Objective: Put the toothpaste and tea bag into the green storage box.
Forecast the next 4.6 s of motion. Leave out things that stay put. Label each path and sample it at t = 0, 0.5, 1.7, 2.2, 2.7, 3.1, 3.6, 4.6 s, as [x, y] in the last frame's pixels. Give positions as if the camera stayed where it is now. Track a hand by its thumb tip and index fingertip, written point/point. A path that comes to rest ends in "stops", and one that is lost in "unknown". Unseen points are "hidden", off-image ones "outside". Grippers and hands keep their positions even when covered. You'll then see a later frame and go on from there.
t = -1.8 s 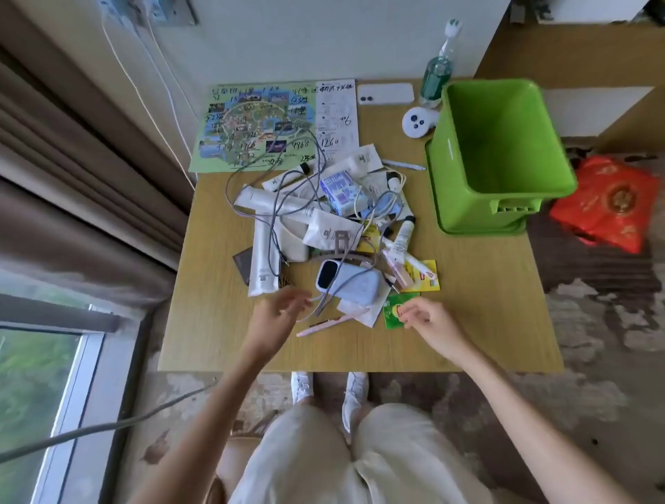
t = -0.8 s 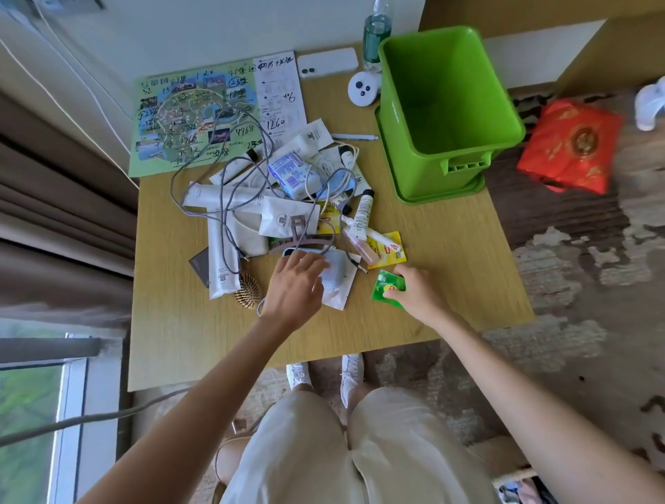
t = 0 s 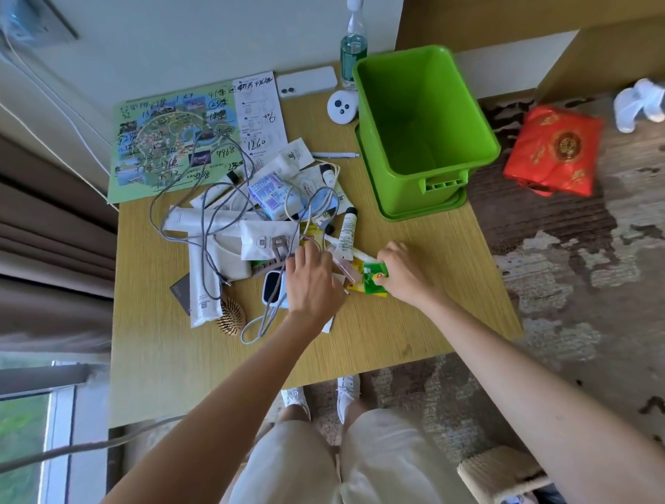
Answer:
green tea bag: [374, 276] [390, 292] [415, 255] [361, 236] [346, 233] [399, 108] [404, 165] [424, 205]
yellow tea bag: [364, 287] [377, 289] [406, 244] [351, 232] [345, 216] [410, 84] [408, 146] [416, 194]
small white tube with black cap: [347, 231] [347, 231] hidden [356, 222] [332, 219] [385, 87] [401, 143] [428, 235]
slim white toothpaste tube and pink tube: [347, 260] [366, 262] [377, 232] [310, 187] [299, 167] [324, 100] [360, 103] [372, 143]
green storage box: [422, 125] [422, 125] [422, 125] [422, 125] [422, 125] [422, 125] [422, 125] [423, 180]
left hand: [330, 277]/[324, 259] [353, 275]/[359, 259] [374, 239]/[376, 220] [323, 201]/[310, 201] [312, 179]/[307, 185] [339, 107]/[328, 109] [380, 109]/[361, 109] [382, 155]/[364, 162]
right hand: [376, 279]/[378, 265] [395, 293]/[395, 269] [413, 258]/[421, 264] [363, 235]/[370, 229] [353, 231]/[355, 218] [396, 111]/[415, 98] [404, 147]/[420, 122] [480, 195]/[492, 135]

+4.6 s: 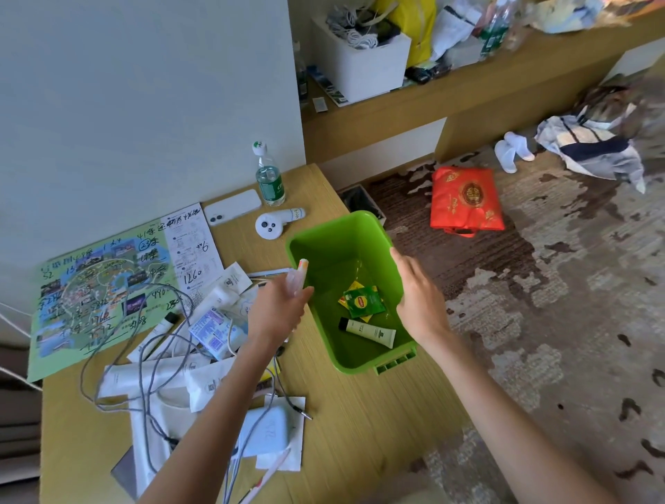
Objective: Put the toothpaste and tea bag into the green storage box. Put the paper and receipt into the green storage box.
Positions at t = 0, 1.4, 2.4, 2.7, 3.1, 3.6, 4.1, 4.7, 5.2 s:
slim white toothpaste tube and pink tube: [297, 277] hidden [351, 331] stops
mauve hair claw clip: [236, 396] [236, 396] [236, 396] [226, 410] [231, 393] [250, 340] [283, 373] [298, 420] [298, 422]
white paper sachet: [210, 382] [210, 382] [210, 382] [210, 382] [210, 382] [238, 386] [228, 371] [125, 453] [162, 457]
left hand: [309, 286]/[295, 294] [228, 344]/[233, 340] [230, 439]/[225, 447] [216, 438]/[210, 442] [171, 400]/[177, 395] [230, 394]/[223, 355] [225, 381]/[208, 373] [102, 453]/[114, 463] [145, 457]/[142, 477]
right hand: [404, 296]/[397, 247] [340, 329]/[332, 297] [268, 388]/[251, 384] [227, 404]/[213, 382] [232, 397]/[225, 385] [262, 339]/[252, 333] [258, 352]/[268, 364] [298, 402]/[300, 406] [303, 408]/[304, 412]

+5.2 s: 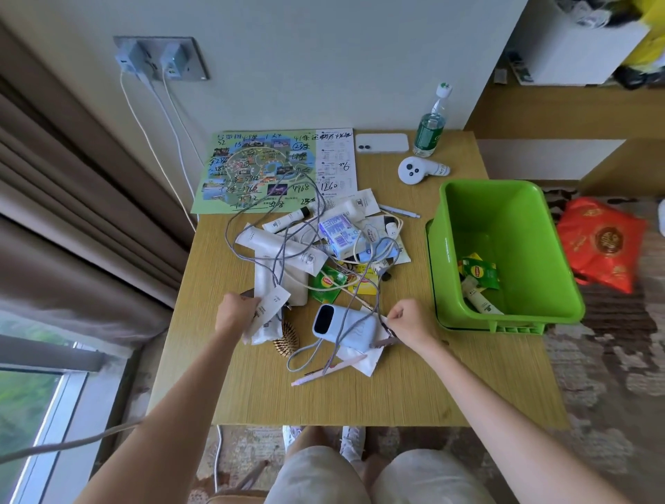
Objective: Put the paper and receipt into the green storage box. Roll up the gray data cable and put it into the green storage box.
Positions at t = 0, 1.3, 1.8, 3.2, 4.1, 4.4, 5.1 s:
mauve hair claw clip: [388, 337] [400, 213] [526, 245] hidden [473, 259] stops
white paper sachet: [267, 309] [317, 260] [502, 281] hidden hidden hidden hidden
flat white paper sachet: [365, 355] [384, 208] [522, 232] hidden [501, 286] stops
long white paper packet: [266, 291] [326, 181] [496, 215] [466, 265] stops
gray data cable: [291, 253] [291, 253] [291, 253] [291, 253] [291, 253] [323, 285] [333, 252]
left hand: [257, 302]/[254, 312] [304, 208]/[297, 214] [478, 231]/[470, 236] [425, 215]/[427, 215] [342, 330]/[333, 325] [333, 321]/[330, 326] [312, 250]/[317, 257]
right hand: [397, 327]/[395, 332] [420, 180]/[416, 182] [563, 222]/[560, 222] [492, 242]/[496, 220] [390, 297]/[349, 276] [375, 292]/[365, 291] [357, 253]/[360, 273]

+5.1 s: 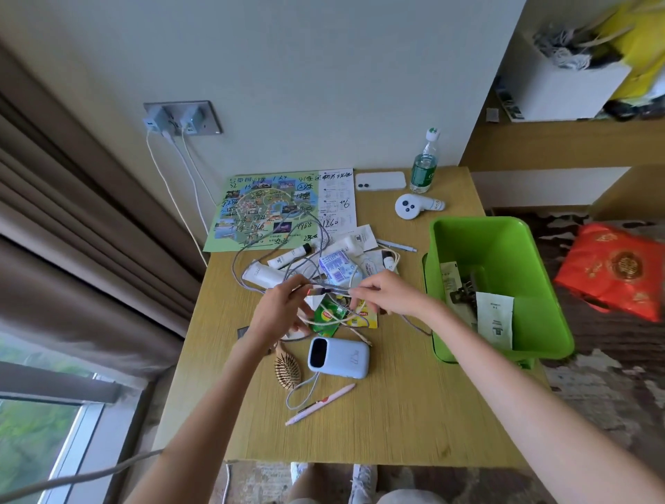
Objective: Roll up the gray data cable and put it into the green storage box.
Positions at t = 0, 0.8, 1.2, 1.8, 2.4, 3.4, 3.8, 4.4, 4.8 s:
gray data cable: [327, 288] [335, 187] [310, 106] [280, 74] [298, 197] [237, 226] [256, 236] [246, 202] [247, 204]
left hand: [307, 287]/[311, 294] [300, 196]/[299, 207] [221, 105]/[232, 121] [182, 52]/[221, 95] [275, 196]/[295, 215] [196, 297]/[195, 313] [222, 319]/[240, 324] [197, 288]/[232, 279] [208, 297]/[228, 308]
right hand: [349, 290]/[352, 308] [316, 184]/[321, 206] [309, 80]/[307, 116] [290, 103]/[281, 115] [281, 235]/[290, 243] [217, 293]/[220, 293] [215, 290]/[225, 283] [244, 288]/[242, 308] [222, 306]/[241, 330]

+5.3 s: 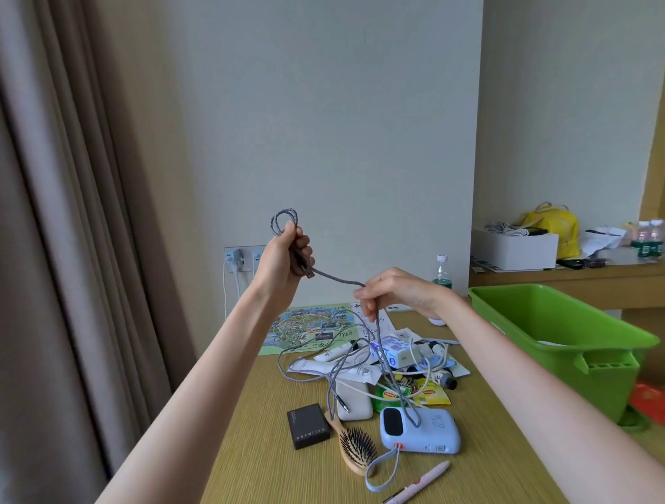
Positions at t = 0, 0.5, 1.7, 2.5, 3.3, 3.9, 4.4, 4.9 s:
gray data cable: [293, 241] [308, 262] [325, 258] [303, 256] [313, 286] [334, 285] [328, 261] [309, 255]
left hand: [292, 223]/[299, 235] [311, 246]/[310, 264] [323, 250]/[340, 255] [306, 250]/[311, 252] [314, 272]/[320, 289] [341, 272]/[342, 292] [327, 248]/[336, 271] [310, 237]/[323, 243]
right hand: [353, 295]/[369, 310] [352, 255]/[350, 268] [346, 260]/[344, 279] [342, 276]/[356, 298] [342, 268]/[347, 276] [335, 252]/[349, 262] [339, 261]/[342, 293] [331, 276]/[337, 301]

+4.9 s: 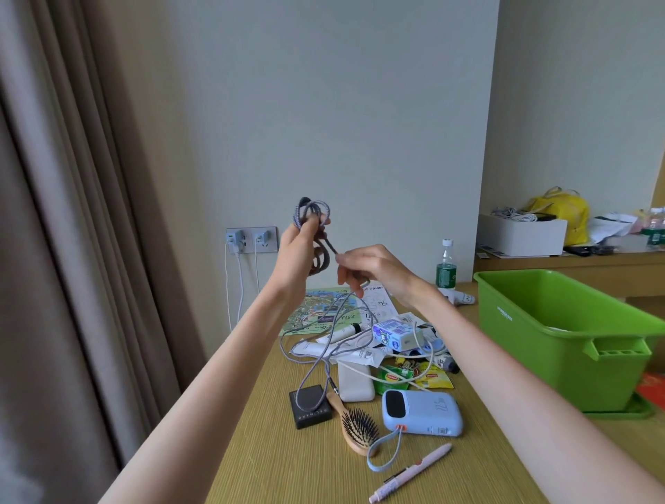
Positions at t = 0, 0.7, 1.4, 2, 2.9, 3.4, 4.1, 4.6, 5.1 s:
gray data cable: [313, 234] [288, 246] [308, 271] [308, 244] [278, 249] [300, 268] [319, 271] [308, 249] [307, 243]
left hand: [314, 216]/[328, 222] [290, 226]/[299, 245] [324, 258]/[326, 274] [314, 223]/[314, 248] [277, 224]/[282, 244] [325, 253]/[301, 272] [325, 257]/[328, 272] [309, 235]/[325, 239] [305, 229]/[315, 239]
right hand: [336, 257]/[341, 283] [340, 265]/[348, 271] [312, 240]/[320, 234] [325, 230]/[323, 260] [329, 287]/[339, 298] [338, 267]/[338, 269] [323, 239]/[333, 243] [327, 249]/[328, 272] [325, 258]/[329, 277]

